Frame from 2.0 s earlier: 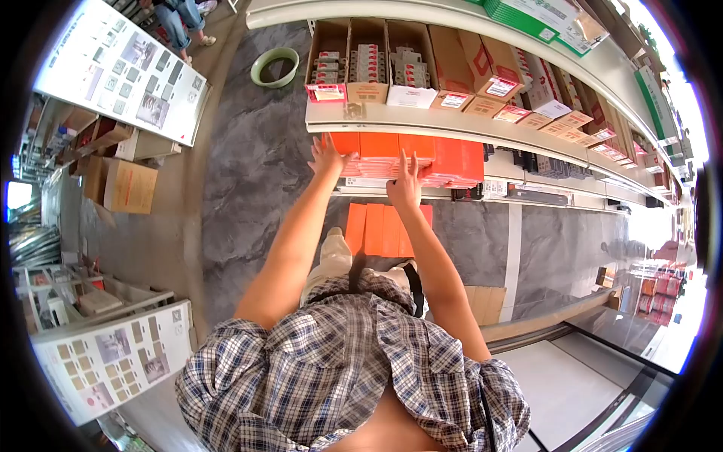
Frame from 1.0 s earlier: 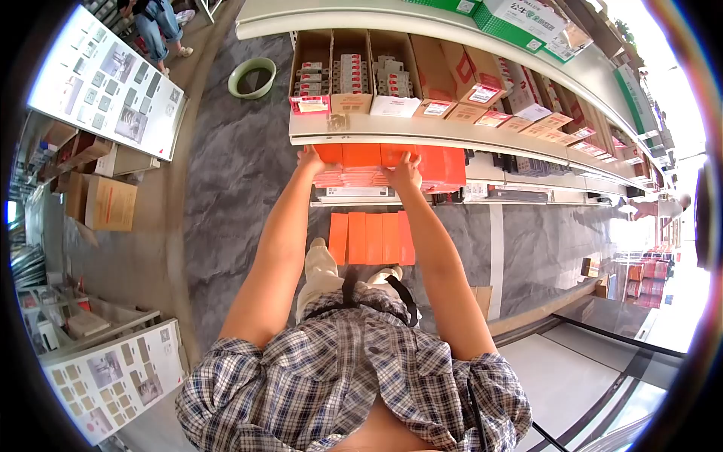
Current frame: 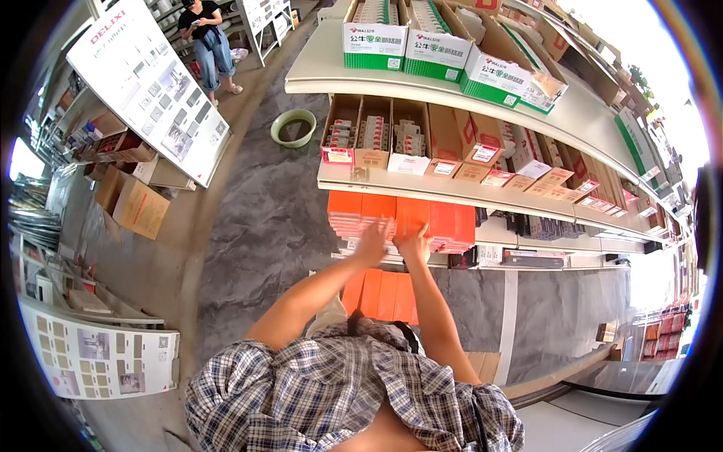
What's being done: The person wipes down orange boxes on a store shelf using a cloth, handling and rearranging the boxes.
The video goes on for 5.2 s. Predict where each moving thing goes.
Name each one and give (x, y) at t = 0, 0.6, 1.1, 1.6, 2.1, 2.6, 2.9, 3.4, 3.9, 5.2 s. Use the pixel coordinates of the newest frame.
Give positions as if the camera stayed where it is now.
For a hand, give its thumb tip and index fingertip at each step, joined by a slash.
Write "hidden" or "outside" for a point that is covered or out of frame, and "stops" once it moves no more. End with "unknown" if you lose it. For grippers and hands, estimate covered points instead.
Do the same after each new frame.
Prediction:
blue cloth: hidden (391, 254) (358, 257) (396, 242) (371, 210) (386, 208) (370, 204) (395, 204) (425, 212) (429, 207)
long orange box: (413, 214) (403, 216) (383, 212) (388, 211) (401, 225) stops
left hand: (384, 245)/(388, 218) (386, 245)/(388, 218) (365, 234)/(356, 200) (354, 234)/(356, 198) (359, 243)/(360, 203) (364, 243)/(362, 197) (364, 239)/(358, 195) (366, 241)/(358, 195) (362, 241)/(361, 198) (361, 241)/(364, 199)
right hand: (394, 236)/(432, 223) (393, 232)/(411, 226) (358, 236)/(377, 223) (399, 231)/(405, 227) (373, 224)/(372, 208) (381, 220)/(386, 206) (368, 222)/(369, 206) (393, 222)/(396, 205) (421, 228)/(428, 214) (426, 221)/(426, 208)

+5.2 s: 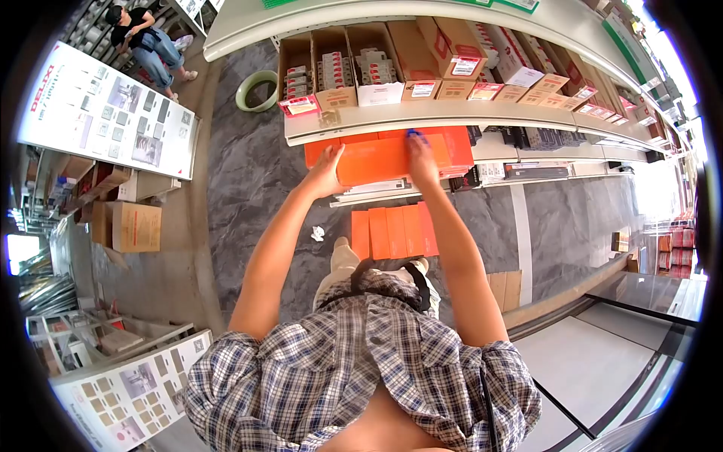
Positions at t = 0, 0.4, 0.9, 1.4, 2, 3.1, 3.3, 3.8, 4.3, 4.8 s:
blue cloth: (415, 137) (406, 139) (393, 143) (406, 144) (418, 210) (428, 267) (430, 272) (388, 267) (363, 252) (370, 257)
long orange box: (393, 158) (392, 158) (393, 156) (393, 158) (394, 163) (419, 253) (428, 257) (389, 246) (364, 232) (374, 232)
left hand: (349, 190)/(341, 144) (350, 188)/(337, 141) (354, 188)/(327, 142) (351, 188)/(338, 144) (358, 193)/(348, 151) (412, 296)/(429, 278) (403, 289)/(401, 274) (360, 276)/(356, 269) (350, 246)/(338, 237) (351, 248)/(346, 239)
right hand: (415, 152)/(412, 138) (393, 151)/(389, 139) (372, 148)/(372, 136) (405, 159)/(407, 146) (425, 190)/(422, 193) (427, 236)/(414, 249) (425, 247)/(419, 254) (378, 252)/(399, 246) (357, 243)/(374, 233) (369, 248)/(376, 243)

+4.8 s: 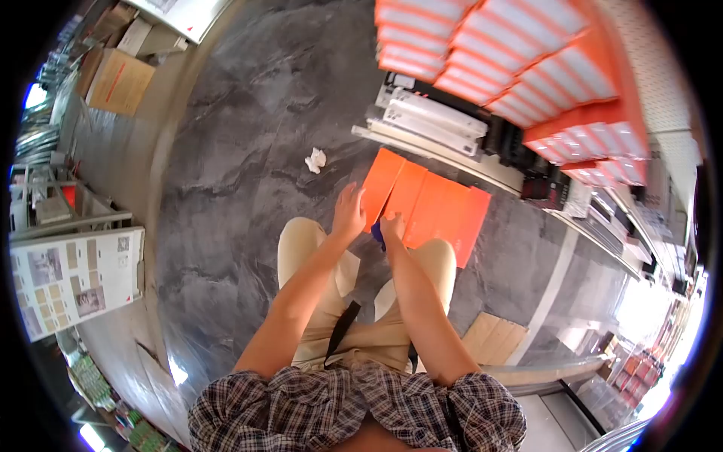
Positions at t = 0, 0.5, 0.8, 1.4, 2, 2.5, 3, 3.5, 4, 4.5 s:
blue cloth: (378, 232) (492, 276) (576, 274) (597, 98) hidden hidden (542, 116) (544, 166) (528, 195) (617, 21)
long orange box: (616, 36) (616, 36) (616, 36) (616, 36) (616, 36) (615, 43) (598, 51) (604, 34) (614, 38) (663, 78)
left hand: (360, 206)/(360, 186) (392, 246)/(416, 185) (470, 212)/(527, 112) outside outside outside (573, 36)/outside (571, 85)/(559, 8) (545, 87)/outside (539, 83)/(557, 19)
right hand: (384, 218)/(398, 214) (514, 248)/(514, 229) (608, 236)/(618, 196) outside/(612, 8) (583, 40)/outside (579, 81)/(571, 47) (550, 33)/(548, 55) (561, 88)/(542, 88) (553, 79)/(520, 97) (612, 28)/(618, 12)

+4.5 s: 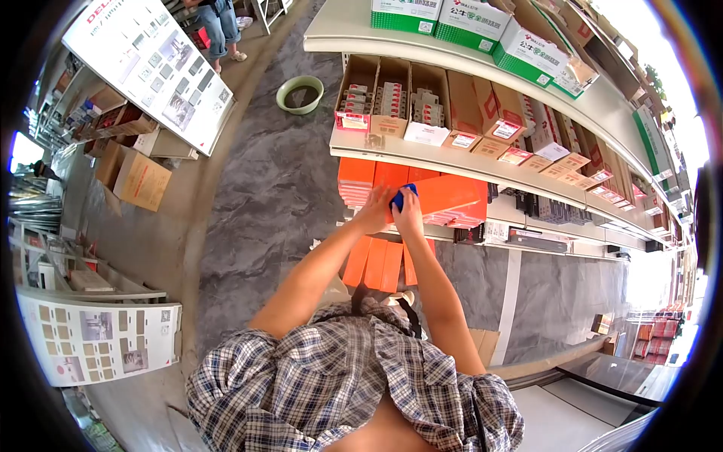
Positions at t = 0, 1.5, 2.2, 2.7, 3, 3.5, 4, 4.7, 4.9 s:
blue cloth: (402, 197) (395, 180) (398, 181) (405, 179) (424, 180) (388, 184) (448, 192) (446, 194) (412, 190)
left hand: (389, 218)/(393, 193) (384, 210)/(383, 179) (386, 219)/(380, 181) (381, 213)/(383, 179) (375, 211)/(380, 177) (379, 214)/(380, 176) stops
right hand: (398, 203)/(405, 190) (389, 201)/(391, 182) (391, 199)/(397, 182) (401, 197)/(401, 182) (418, 196)/(420, 182) (380, 205)/(380, 189) (435, 204)/(443, 191) (433, 206)/(439, 194) (405, 206)/(406, 192)

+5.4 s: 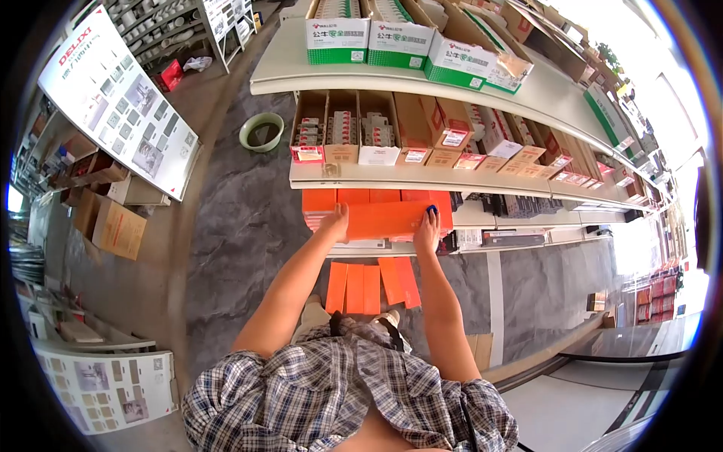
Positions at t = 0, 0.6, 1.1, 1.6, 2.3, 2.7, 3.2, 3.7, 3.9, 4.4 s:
blue cloth: (432, 211) (439, 202) (397, 214) (398, 217) (390, 261) (373, 312) (397, 333) (375, 328) (371, 315) (360, 298)
long orange box: (391, 219) (393, 219) (394, 219) (393, 220) (401, 228) (378, 286) (385, 313) (360, 310) (360, 301) (356, 287)
left hand: (345, 243)/(343, 203) (344, 242)/(342, 203) (342, 240)/(343, 202) (344, 241)/(345, 201) (375, 254)/(379, 220) (362, 308)/(363, 276) (378, 317)/(371, 305) (353, 320)/(348, 312) (341, 311)/(335, 303) (335, 296)/(324, 299)
right hand: (423, 225)/(426, 210) (431, 216)/(434, 201) (399, 233)/(395, 218) (394, 236)/(394, 220) (402, 240)/(403, 246) (381, 291)/(374, 293) (392, 313)/(389, 315) (369, 317)/(368, 316) (365, 303)/(366, 302) (361, 292)/(363, 290)

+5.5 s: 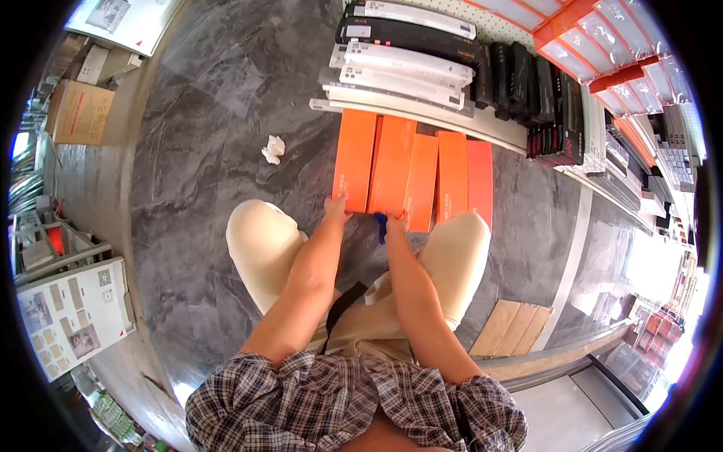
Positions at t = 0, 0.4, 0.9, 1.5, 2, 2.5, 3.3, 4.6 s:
blue cloth: (381, 226) (383, 221) (382, 226) (399, 228) (430, 226) (435, 229) (435, 241) hidden
left hand: (345, 193)/(335, 193) (355, 186)/(332, 167) (367, 199)/(344, 171) (388, 212)/(397, 191) (383, 213)/(395, 191) (391, 215)/(395, 190) (393, 214)/(396, 191) unknown
right hand: (386, 210)/(402, 204) (384, 204)/(415, 196) (379, 216)/(409, 192) (408, 217)/(424, 212) (445, 223)/(453, 223) (443, 217)/(457, 221) (445, 230)/(462, 216) unknown

